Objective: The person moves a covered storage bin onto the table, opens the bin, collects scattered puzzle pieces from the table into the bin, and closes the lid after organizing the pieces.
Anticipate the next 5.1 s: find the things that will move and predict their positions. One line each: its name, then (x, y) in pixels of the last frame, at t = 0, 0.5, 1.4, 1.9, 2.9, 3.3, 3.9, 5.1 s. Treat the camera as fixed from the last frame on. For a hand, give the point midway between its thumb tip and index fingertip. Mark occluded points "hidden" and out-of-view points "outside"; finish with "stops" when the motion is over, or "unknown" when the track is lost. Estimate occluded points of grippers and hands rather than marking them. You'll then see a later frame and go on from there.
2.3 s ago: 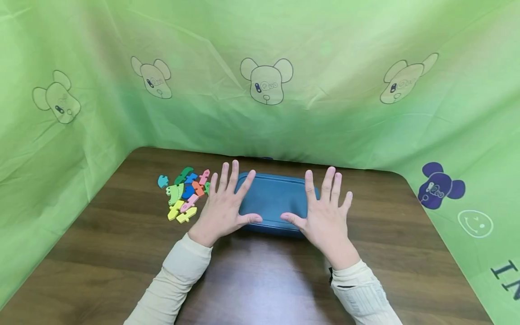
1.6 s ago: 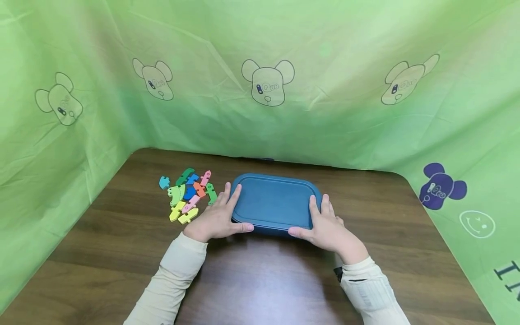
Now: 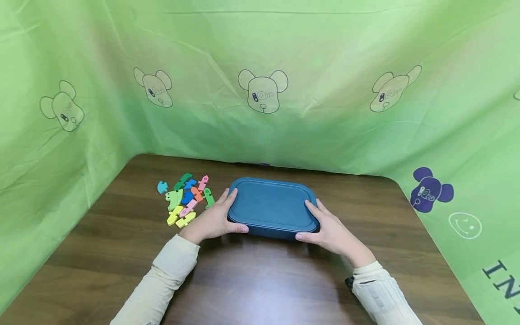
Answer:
blue plastic bin lid: (272, 204) (271, 204) (281, 193) (304, 190) (354, 202) (373, 212) (388, 221) (360, 215)
left hand: (257, 207) (255, 206) (263, 196) (283, 194) (331, 203) (351, 212) (371, 222) (353, 222)
right hand: (315, 217) (313, 218) (325, 208) (348, 205) (402, 217) (421, 226) (431, 235) (398, 227)

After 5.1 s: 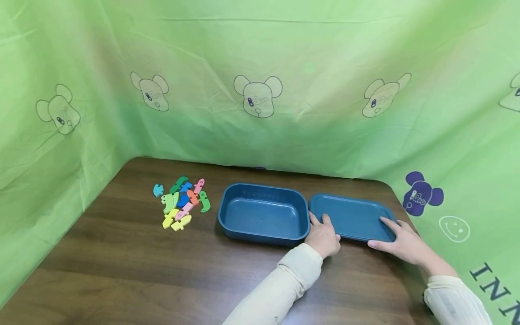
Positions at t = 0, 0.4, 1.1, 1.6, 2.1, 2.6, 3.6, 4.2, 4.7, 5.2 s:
turquoise puzzle piece: (158, 190) (158, 190) (158, 190) (158, 190) (158, 190) (158, 190) (158, 189) (153, 197) (151, 198) (146, 200)
left hand: (346, 225) (358, 237) (350, 235) (293, 216) (241, 194) (196, 176) (171, 193) (163, 202) (163, 203) (150, 204)
right hand: (389, 230) (385, 229) (350, 213) (313, 213) (308, 218) stops

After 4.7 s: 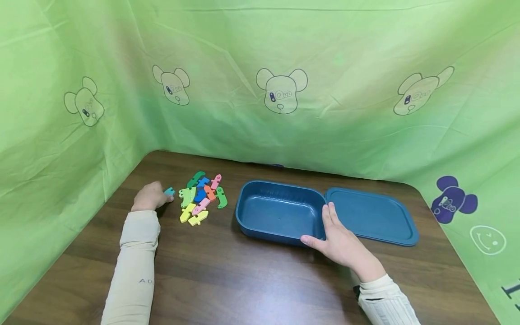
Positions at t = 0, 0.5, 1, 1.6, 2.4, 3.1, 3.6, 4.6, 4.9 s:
turquoise puzzle piece: (169, 192) (165, 194) (167, 192) (182, 168) (218, 171) (263, 172) (285, 164) (306, 179) (309, 189)
left hand: (180, 198) (168, 198) (172, 193) (190, 171) (224, 173) (268, 172) (289, 164) (312, 179) (315, 187)

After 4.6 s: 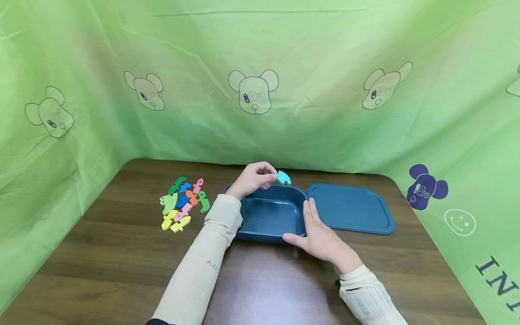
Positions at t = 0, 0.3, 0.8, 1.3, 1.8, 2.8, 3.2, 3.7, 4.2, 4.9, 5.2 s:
turquoise puzzle piece: (284, 177) (287, 187) (289, 189) (281, 211) stops
long dark green puzzle piece: (177, 183) (177, 183) (177, 183) (177, 183) (177, 183) (178, 182) (173, 181) (171, 182) (166, 183) (179, 165) (188, 166)
left hand: (290, 177) (294, 184) (296, 187) (289, 177) (252, 151) (186, 188) (177, 186) (176, 185) (170, 180) (181, 165) (192, 166)

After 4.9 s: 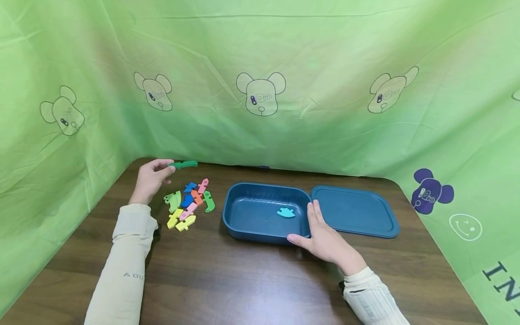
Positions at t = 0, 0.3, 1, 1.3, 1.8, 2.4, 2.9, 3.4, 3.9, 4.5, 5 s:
long dark green puzzle piece: (185, 164) (195, 166) (219, 167) (236, 167) (261, 176) (281, 191) (290, 199) (286, 201) (287, 202) (287, 205) (282, 223)
left hand: (188, 165) (198, 166) (222, 166) (239, 167) (263, 175) (284, 190) (294, 198) (290, 200) (291, 201) (292, 204) (288, 195)

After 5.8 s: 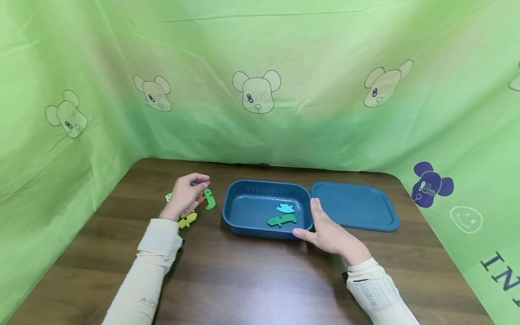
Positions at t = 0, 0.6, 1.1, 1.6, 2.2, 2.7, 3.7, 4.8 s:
small blue puzzle piece: (191, 185) (191, 185) (192, 184) (189, 183) (189, 181) (190, 170) (227, 172) (252, 182)
left hand: (222, 181) (202, 185) (199, 188) (194, 186) (193, 183) (196, 174) (232, 174) (257, 182)

